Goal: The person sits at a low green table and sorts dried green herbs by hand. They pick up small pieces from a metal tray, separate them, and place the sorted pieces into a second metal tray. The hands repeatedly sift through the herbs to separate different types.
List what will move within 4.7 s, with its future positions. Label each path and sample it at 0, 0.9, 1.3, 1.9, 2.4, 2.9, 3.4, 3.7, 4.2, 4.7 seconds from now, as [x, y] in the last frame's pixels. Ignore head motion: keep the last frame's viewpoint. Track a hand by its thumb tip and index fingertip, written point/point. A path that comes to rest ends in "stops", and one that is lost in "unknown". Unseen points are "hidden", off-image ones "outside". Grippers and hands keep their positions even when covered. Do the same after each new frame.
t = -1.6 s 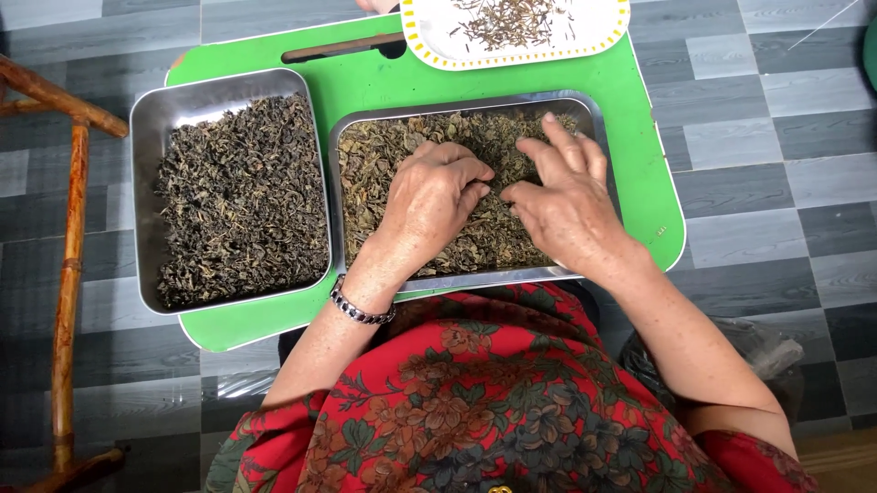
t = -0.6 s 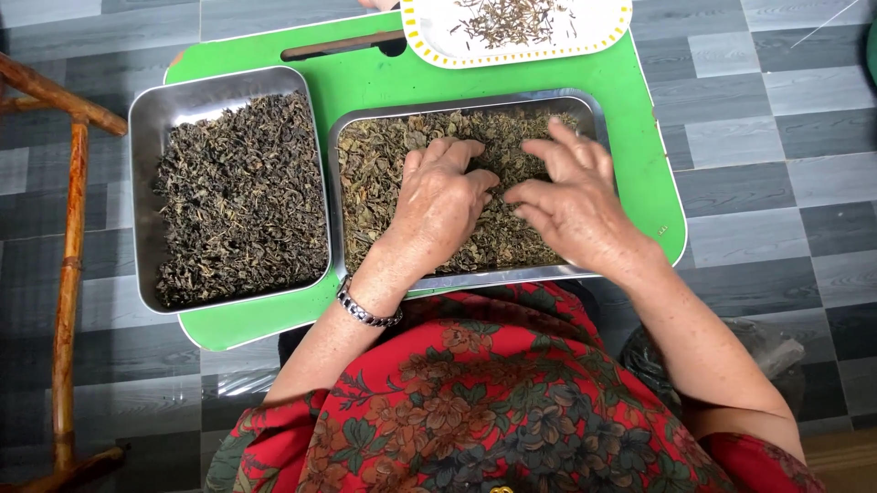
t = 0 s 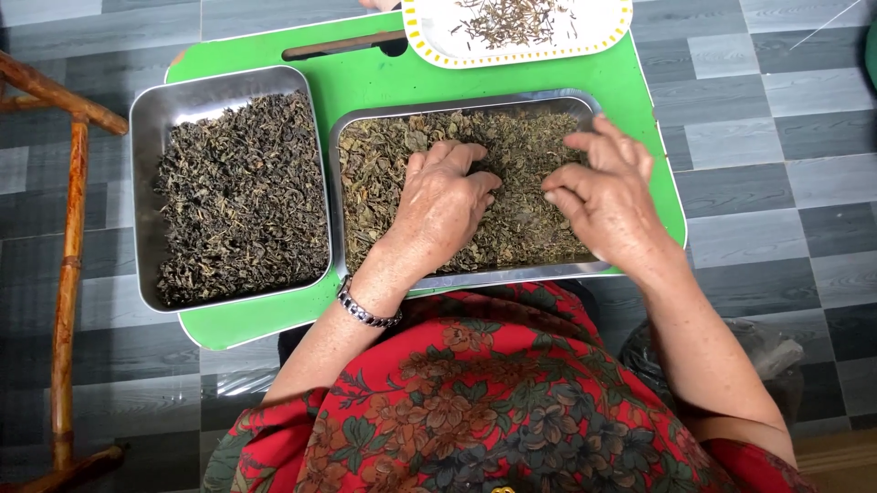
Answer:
left hand: [484, 196]/[493, 188] [535, 198]/[542, 191] [535, 202]/[538, 203] [306, 201]/[310, 202] [258, 212]/[256, 203] [464, 220]/[468, 217] [511, 236]/[518, 210] [513, 235]/[510, 219] stops
right hand: [549, 196]/[550, 192] [561, 172]/[552, 177] [545, 193]/[538, 182] [520, 258]/[521, 218] [532, 230]/[537, 225] [556, 198]/[554, 191] [532, 226]/[534, 212] [533, 217]/[539, 210] [536, 209]/[544, 204] [555, 198]/[565, 201]

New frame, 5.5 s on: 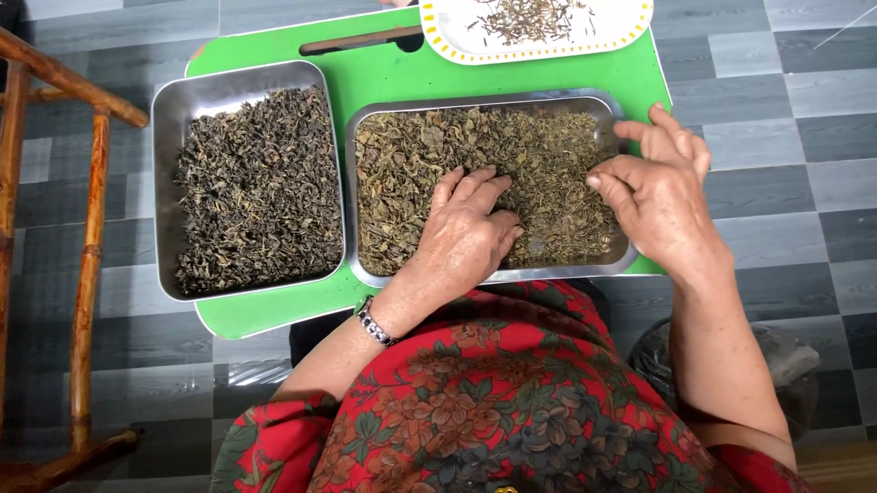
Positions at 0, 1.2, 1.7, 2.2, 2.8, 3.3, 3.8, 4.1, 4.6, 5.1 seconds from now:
left hand: [512, 234]/[508, 224] [527, 202]/[533, 197] [532, 210]/[536, 201] [538, 206]/[540, 202] [542, 209]/[540, 211] [541, 197]/[540, 195] [485, 167]/[504, 182] [376, 171]/[383, 163] [265, 200]/[263, 192] [253, 203]/[245, 187]
right hand: [591, 185]/[596, 187] [571, 212]/[568, 205] [590, 195]/[591, 193] [603, 189]/[602, 187] [587, 196]/[586, 192] [588, 199]/[587, 192] [579, 207]/[580, 202] [543, 206]/[542, 204] [558, 206]/[558, 206] [559, 214]/[556, 214]

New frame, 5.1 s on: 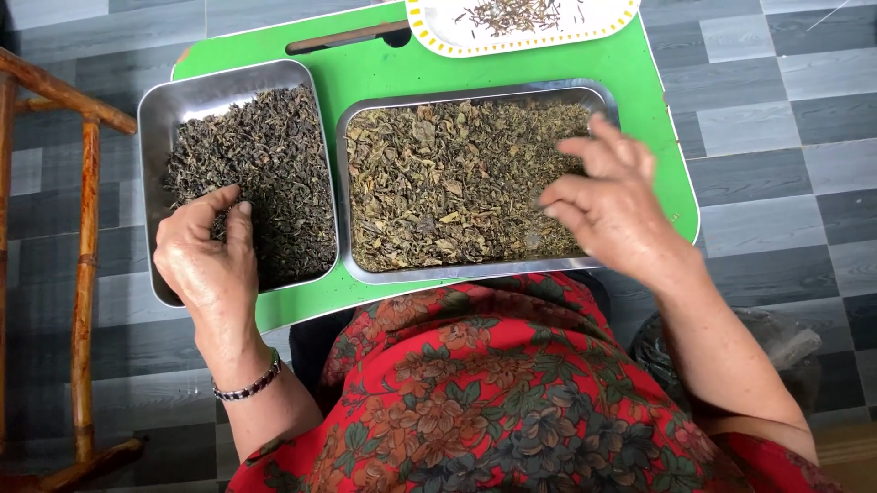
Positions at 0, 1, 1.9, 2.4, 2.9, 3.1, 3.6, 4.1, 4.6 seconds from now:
left hand: [239, 210]/[229, 194] [300, 199]/[303, 194] [468, 201]/[477, 198] [504, 203]/[509, 198] [529, 196]/[533, 194] [532, 191]/[533, 192] [528, 197]/[525, 202] [518, 179]/[534, 176] [500, 177]/[517, 151]
right hand: [551, 210]/[548, 210] [544, 212]/[542, 206] [543, 213]/[542, 205] [557, 198]/[557, 200] [570, 200]/[571, 196] stops

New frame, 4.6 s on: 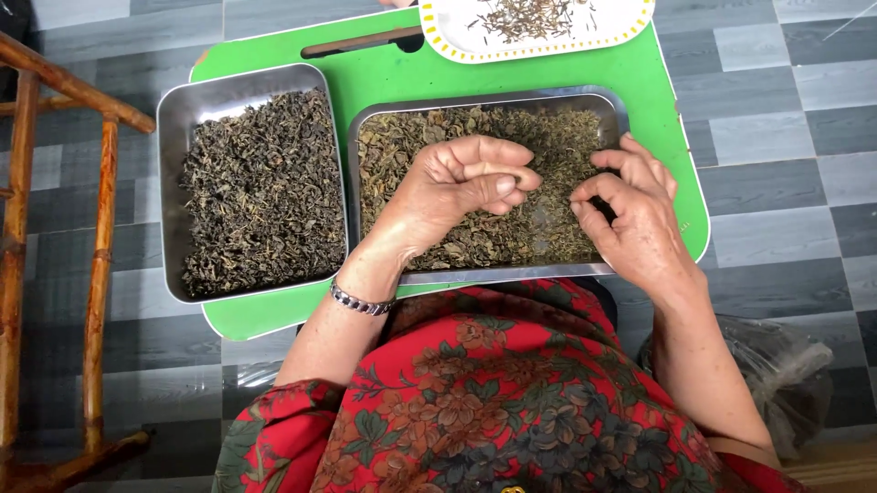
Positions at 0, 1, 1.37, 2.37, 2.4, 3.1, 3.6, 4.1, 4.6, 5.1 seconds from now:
left hand: [510, 180]/[527, 154] [212, 205]/[190, 182] [231, 198]/[209, 183] [500, 193]/[490, 156] [522, 191]/[505, 154] [484, 192]/[510, 177] [478, 189]/[503, 171] [479, 198]/[509, 189] [479, 199]/[506, 178] [488, 190]/[509, 185]
right hand: [577, 208]/[576, 203] [596, 181]/[585, 172] [573, 187]/[560, 175] [591, 196]/[578, 190] [591, 199]/[577, 188] [572, 209]/[564, 193] [568, 187]/[551, 169] [589, 186]/[572, 187] [582, 177]/[574, 182] [533, 204]/[528, 195]

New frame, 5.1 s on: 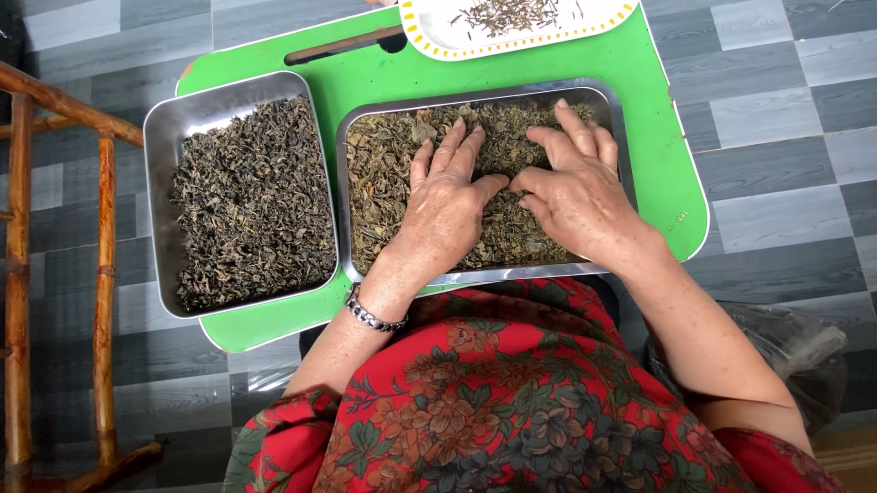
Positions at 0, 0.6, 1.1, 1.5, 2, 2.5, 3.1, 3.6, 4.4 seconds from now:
small dried herb piece: hidden hidden hidden [558, 176] [546, 183] [535, 186] [482, 171] [486, 181] hidden
left hand: [482, 190]/[503, 184] [484, 188]/[503, 182] [507, 197]/[524, 184] [552, 211]/[553, 161] [538, 188]/[541, 184] [531, 182]/[537, 190] [474, 169]/[483, 167] [482, 179]/[489, 177] [528, 218]/[531, 185]
right hand: [528, 202]/[523, 193] [553, 174]/[545, 167] [570, 165]/[554, 183] [573, 165]/[550, 191] [565, 175]/[540, 193] [564, 191]/[540, 197] [550, 249]/[546, 256] [543, 255]/[528, 254] [555, 201]/[553, 198]

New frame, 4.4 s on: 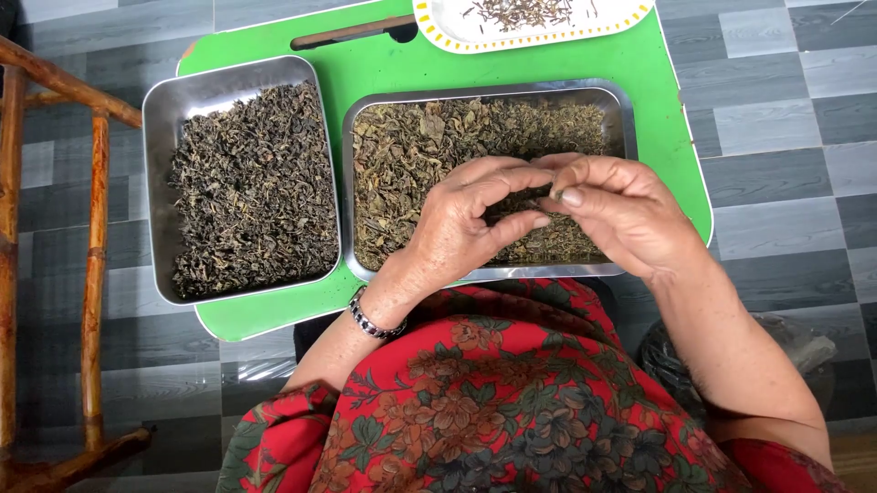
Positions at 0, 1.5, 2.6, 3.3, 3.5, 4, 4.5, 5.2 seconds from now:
left hand: [541, 214]/[546, 180] [246, 220]/[243, 214] [305, 236]/[303, 218] [311, 235]/[301, 221] [313, 238]/[298, 225] [278, 190]/[264, 193] [443, 202]/[442, 171] [507, 173]/[517, 179]
right hand: [567, 197]/[565, 194] [579, 181]/[585, 148] [559, 196]/[560, 160] [559, 198]/[559, 164] [557, 197]/[558, 167] [561, 199]/[562, 167] [577, 194]/[563, 184] [593, 188]/[577, 185]

